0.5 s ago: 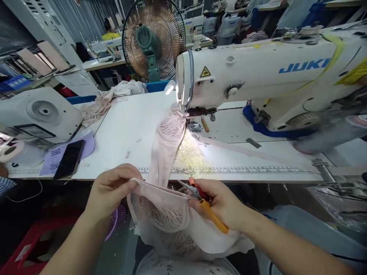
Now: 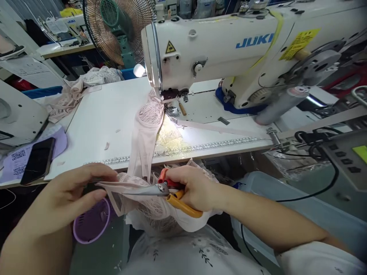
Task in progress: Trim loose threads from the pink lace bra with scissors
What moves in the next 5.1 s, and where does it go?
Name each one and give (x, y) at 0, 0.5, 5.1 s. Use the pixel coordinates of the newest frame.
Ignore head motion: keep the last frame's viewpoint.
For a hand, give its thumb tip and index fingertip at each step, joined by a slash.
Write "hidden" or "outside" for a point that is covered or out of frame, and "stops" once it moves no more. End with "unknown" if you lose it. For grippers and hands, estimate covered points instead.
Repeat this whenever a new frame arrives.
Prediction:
red and orange handled scissors: (164, 189) (164, 192) (249, 207)
pink lace bra: (152, 205) (162, 215) (169, 222)
left hand: (108, 191)/(120, 176) (159, 194)/(157, 206) unknown
right hand: (166, 200)/(175, 194) (168, 200)/(182, 195) (225, 213)/(229, 207)

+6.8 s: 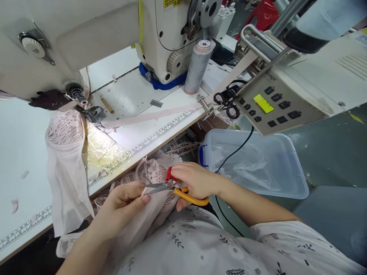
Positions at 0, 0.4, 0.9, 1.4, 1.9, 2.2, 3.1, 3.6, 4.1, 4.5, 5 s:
red and orange handled scissors: (171, 186) (171, 185) (175, 176) (170, 181) (175, 194) (182, 201) outside (99, 259) (110, 264) (105, 254) outside
pink lace bra: (140, 222) (141, 220) (143, 219) (135, 232) (150, 238) (108, 269) outside outside outside outside outside
right hand: (178, 193)/(180, 184) (175, 194)/(180, 186) (170, 193)/(185, 181) (159, 197)/(175, 187) (163, 203)/(164, 201) (168, 204)/(174, 204) outside (112, 258)/(109, 259) (121, 265)/(119, 266) (119, 255)/(119, 256) outside

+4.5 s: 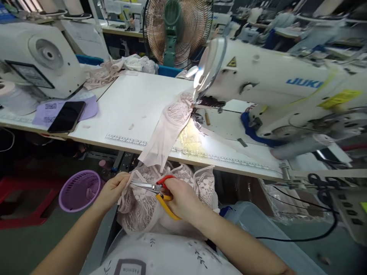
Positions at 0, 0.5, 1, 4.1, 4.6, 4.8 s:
red and orange handled scissors: (159, 189) (159, 228) (263, 215) (189, 154) (141, 189) (158, 202)
pink lace bra: (149, 211) (134, 211) (174, 214) (150, 163) (155, 162) (141, 198)
right hand: (165, 199)/(169, 199) (172, 234)/(169, 227) (243, 211)/(251, 215) (179, 163)/(186, 158) (151, 211)/(154, 201) (173, 206)/(171, 200)

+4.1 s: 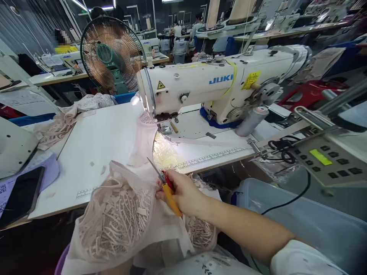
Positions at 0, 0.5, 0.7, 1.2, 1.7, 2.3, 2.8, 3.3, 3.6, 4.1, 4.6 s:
red and orange handled scissors: (164, 182) (120, 265) (147, 266) (153, 197) (140, 195) (136, 196) (142, 191) (165, 221) (159, 219) (169, 202) (237, 190)
pink lace bra: (126, 218) (130, 214) outside (168, 236) (173, 231) (173, 231) (173, 233) (151, 236) (149, 238) (160, 242) (181, 231)
right hand: (158, 198)/(163, 188) outside/(138, 273) (167, 258)/(161, 254) (164, 201)/(166, 197) (153, 200)/(158, 193) (150, 202)/(155, 194) (151, 208)/(155, 194) (170, 245)/(184, 231) (161, 246)/(178, 232) (162, 231)/(177, 216) (215, 197)/(226, 203)

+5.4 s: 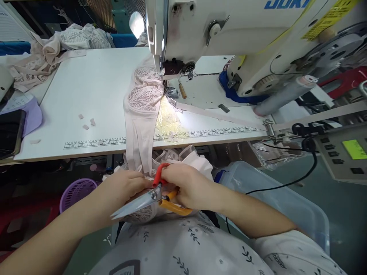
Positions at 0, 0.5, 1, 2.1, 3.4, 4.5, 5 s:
red and orange handled scissors: (157, 194) (168, 179) (189, 168) (187, 153) (174, 149) (173, 161) (171, 154)
pink lace bra: (149, 212) (147, 201) (148, 204) (154, 198) (153, 196) (154, 192) (153, 191)
left hand: (147, 192)/(153, 197) (108, 186)/(121, 179) (140, 168)/(138, 140) (158, 158)/(163, 165) (156, 150)/(143, 165) (154, 152)/(149, 161) (149, 150)/(146, 161)
right hand: (172, 191)/(167, 191) (169, 190)/(181, 183) (172, 185)/(174, 176) (157, 162)/(166, 153) (176, 169)/(177, 161) (165, 175)/(185, 172) (163, 169)/(184, 166)

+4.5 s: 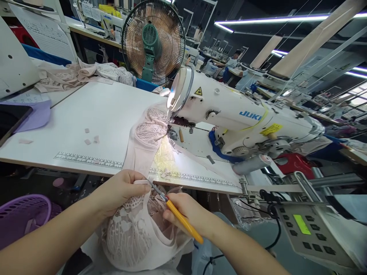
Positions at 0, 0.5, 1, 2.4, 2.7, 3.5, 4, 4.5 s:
red and orange handled scissors: (166, 200) (166, 192) (153, 196) (156, 193) (168, 189) (178, 195) (176, 197) (174, 197)
pink lace bra: (143, 233) (142, 231) (138, 238) (138, 238) (141, 234) (147, 232) (147, 234) (150, 233)
left hand: (156, 187)/(147, 195) (151, 184)/(143, 193) (134, 185)/(137, 187) (142, 189)/(142, 189) (143, 193)/(145, 196) (144, 195)/(148, 198) (145, 197)/(148, 200) (145, 198)/(147, 204)
right hand: (158, 215)/(174, 214) (157, 207)/(174, 207) (134, 221)/(150, 202) (148, 205)/(157, 201) (155, 207)/(166, 199) (177, 205)/(184, 198) (178, 206)/(178, 196) (176, 207)/(176, 197)

